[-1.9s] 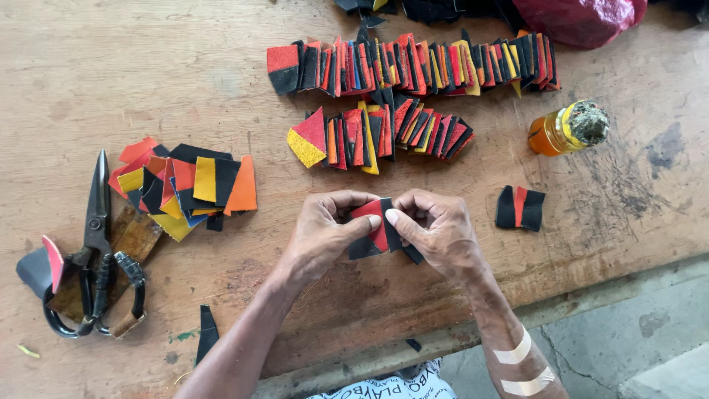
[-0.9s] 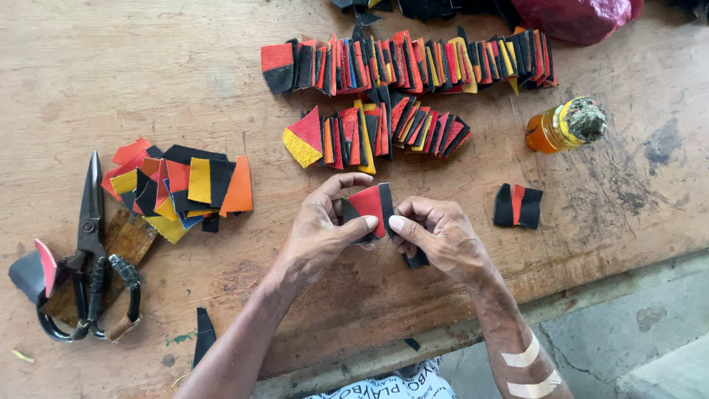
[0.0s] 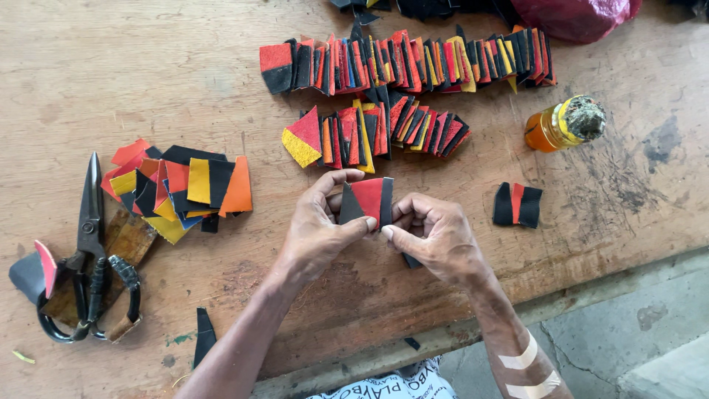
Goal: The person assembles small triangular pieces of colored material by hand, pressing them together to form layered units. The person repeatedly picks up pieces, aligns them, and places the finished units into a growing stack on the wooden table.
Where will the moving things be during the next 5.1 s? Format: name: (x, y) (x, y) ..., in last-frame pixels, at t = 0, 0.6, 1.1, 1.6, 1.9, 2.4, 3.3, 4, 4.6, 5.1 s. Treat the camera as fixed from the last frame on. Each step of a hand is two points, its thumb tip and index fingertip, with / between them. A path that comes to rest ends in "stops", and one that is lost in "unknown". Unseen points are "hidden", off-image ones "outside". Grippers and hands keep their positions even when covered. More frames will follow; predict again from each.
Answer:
gray, red and black leather patch: (367, 204) (368, 201) (370, 213) (366, 201) (365, 202) (363, 201) (374, 214) (385, 226) stops
small black rectangular piece: (412, 260) (412, 260) (412, 260) (412, 260) (412, 260) (412, 260) (412, 260) (408, 230) (403, 216) (403, 230)
left hand: (374, 224)/(363, 178) (375, 223)/(370, 178) (373, 234)/(380, 186) (375, 222)/(369, 179) (375, 222)/(367, 176) (370, 214)/(369, 194) (381, 214)/(382, 202) (379, 255)/(383, 229) (381, 259)/(383, 232) (380, 267)/(383, 230)
right hand: (386, 231)/(385, 221) (393, 224)/(389, 230) (400, 229)/(394, 234) (388, 226)/(396, 229) (387, 230)/(395, 233) (388, 218)/(387, 217) (389, 214)/(396, 212) (394, 231)/(405, 224) (396, 216)/(408, 212) (397, 228)/(409, 225)

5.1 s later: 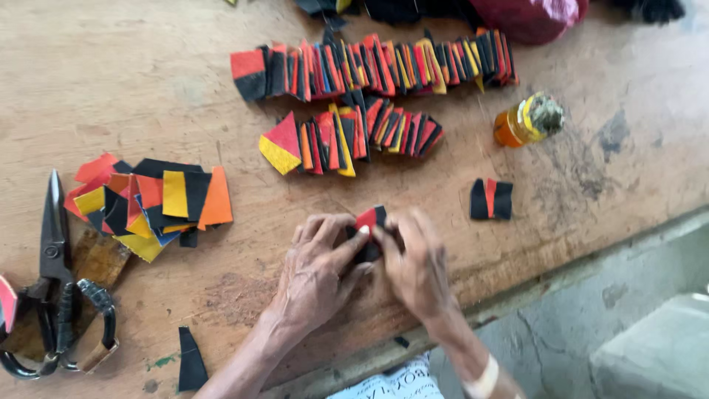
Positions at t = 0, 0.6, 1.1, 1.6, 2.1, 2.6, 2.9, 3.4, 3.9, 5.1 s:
small black rectangular piece: (388, 232) (378, 240) (368, 218) (370, 221) (379, 238) (363, 209) (360, 213) (370, 227) (356, 210) hidden
left hand: (366, 270)/(366, 233) (349, 256)/(353, 246) (354, 257)/(356, 248) (358, 259)/(355, 250) (355, 257)/(356, 252) (357, 257)/(355, 248) (353, 255)/(354, 248) (354, 257)/(352, 249) (354, 256)/(353, 249) (364, 245)/(348, 197)
right hand: (379, 231)/(390, 227) (368, 232)/(376, 227) (365, 224)/(375, 222) (363, 225)/(373, 221) (361, 221)/(372, 217) (363, 220)/(375, 218) (361, 222)/(370, 220) (364, 227)/(375, 224) (351, 210)/(361, 206) (376, 191)/(383, 191)

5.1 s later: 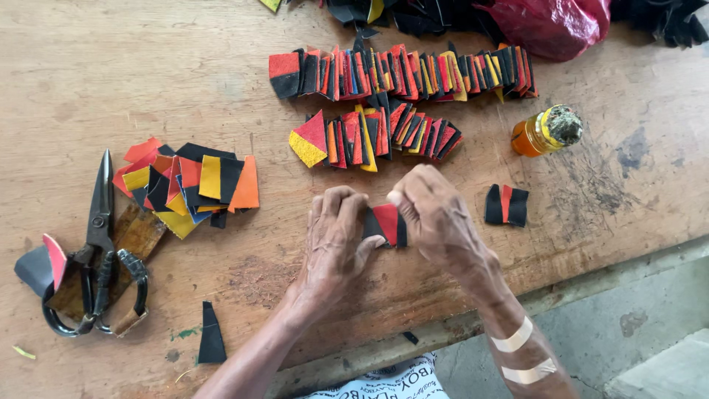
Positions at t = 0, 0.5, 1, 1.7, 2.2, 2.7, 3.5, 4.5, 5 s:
gray, red and black leather patch: (384, 226) (381, 227) (376, 216) (355, 218) (350, 219) (372, 230) (379, 240) (278, 202) (225, 181)
small black rectangular piece: hidden hidden hidden hidden (425, 232) (426, 232) (383, 266) (404, 246) (404, 246)
left hand: (378, 244)/(365, 195) (378, 242)/(362, 182) (365, 225)/(352, 220) (360, 226)/(351, 201) (359, 223)/(356, 206) (362, 242)/(366, 195) (354, 250)/(365, 214) (259, 169)/(243, 140) (413, 155)/(424, 119)
right hand: (392, 191)/(399, 192) (381, 184)/(381, 183) (408, 243)/(419, 222) (378, 226)/(382, 212) (431, 193)/(431, 198) (421, 243)/(438, 217) (376, 268)/(386, 259) (429, 192)/(435, 178) (422, 153)/(435, 120)

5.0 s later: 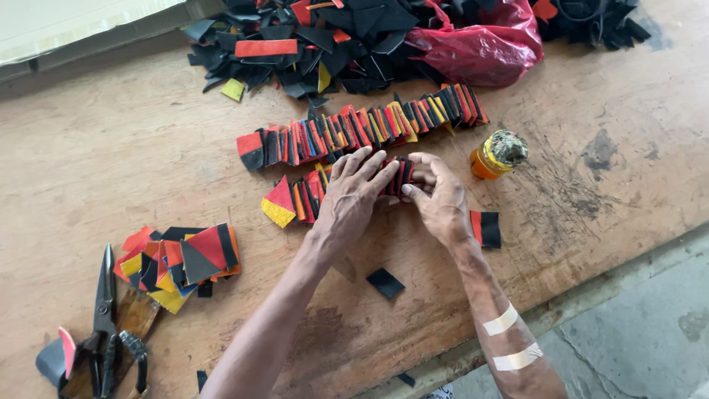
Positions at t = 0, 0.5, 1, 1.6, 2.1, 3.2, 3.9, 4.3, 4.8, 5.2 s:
red and black leather piece: hidden hidden hidden (409, 216) (412, 235) (341, 264) (343, 263) (344, 264) (347, 269) (350, 269)
orange leather piece: hidden hidden hidden (416, 223) (426, 261) (371, 256) (369, 258) (369, 258) (371, 262) (374, 263)
left hand: (392, 192)/(395, 159) (390, 194)/(403, 160) (395, 191)/(412, 162) (393, 201)/(404, 175) (419, 252)/(412, 230) (346, 255)/(353, 243) (348, 254)/(353, 241) (348, 254)/(354, 242) (351, 253)/(357, 247) (351, 251)/(360, 247)
right hand: (403, 188)/(410, 156) (408, 186)/(417, 161) (421, 190)/(427, 168) (422, 232)/(414, 213) (428, 263)/(430, 258) (374, 253)/(374, 236) (371, 253)/(372, 237) (370, 254)/(371, 237) (367, 252)/(367, 243) (367, 247)/(368, 244)

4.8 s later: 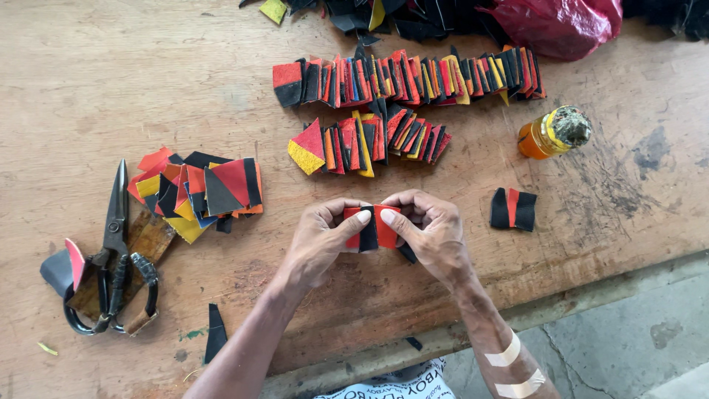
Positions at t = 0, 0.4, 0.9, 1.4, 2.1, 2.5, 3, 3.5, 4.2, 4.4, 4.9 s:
red and black leather piece: (360, 229) (364, 230) (365, 232) (365, 222) (366, 227) (370, 215) (370, 215) (369, 217) (370, 213) (370, 213) (370, 206)
orange leather piece: (387, 226) (390, 228) (389, 231) (391, 219) (394, 224) (399, 212) stops
left hand: (368, 214)/(374, 209) (369, 212)/(377, 209) (371, 216)/(377, 214) (375, 216)/(378, 201) (373, 224)/(372, 208) (378, 221)/(365, 183) (379, 222)/(369, 188) (377, 224)/(367, 195) (377, 231)/(366, 184) (377, 231)/(366, 183) (379, 223)/(362, 182)
right hand: (385, 215)/(385, 206) (386, 210)/(387, 207) (385, 213)/(385, 210) (393, 215)/(393, 205) (387, 220)/(390, 213) (395, 223)/(393, 218) (396, 224)/(388, 214) (398, 227)/(388, 216) (395, 229)/(390, 215) (394, 230)/(391, 213) (393, 228)/(389, 207)

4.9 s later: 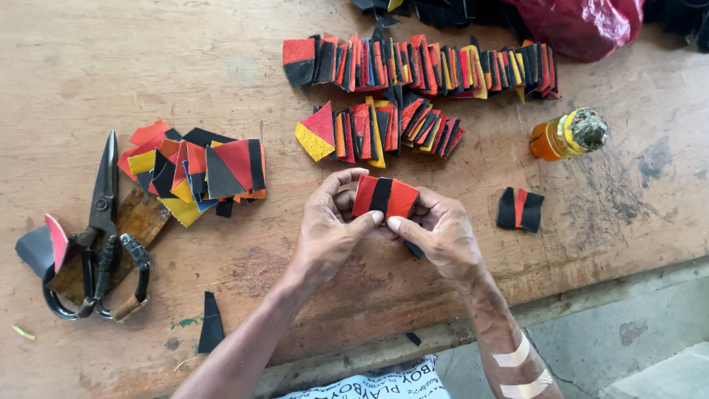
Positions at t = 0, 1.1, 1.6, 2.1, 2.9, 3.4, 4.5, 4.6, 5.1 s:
small black rectangular piece: (415, 250) (419, 238) (409, 251) (401, 236) (380, 204) (387, 250) (414, 234) stops
red and black leather piece: (372, 197) (359, 204) (375, 242) (378, 242) (376, 240) (372, 243) (235, 189) (222, 183) (222, 183)
orange leather piece: (402, 203) (383, 205) (393, 231) (389, 225) (392, 226) (394, 226) (250, 164) (236, 159) (236, 159)
left hand: (380, 215)/(365, 172) (367, 215)/(357, 189) (368, 249)/(371, 228) (372, 259)/(376, 236) (371, 257)/(369, 237) (356, 249)/(357, 240) (298, 176)/(283, 158) (368, 183)/(364, 149) (405, 150)/(431, 118)
right hand: (394, 221)/(391, 199) (396, 233)/(410, 209) (395, 253)/(398, 239) (389, 235)/(399, 229) (380, 199)/(390, 196) (377, 245)/(382, 237) (429, 161)/(458, 135) (423, 158)/(447, 126) (428, 164)/(438, 130)

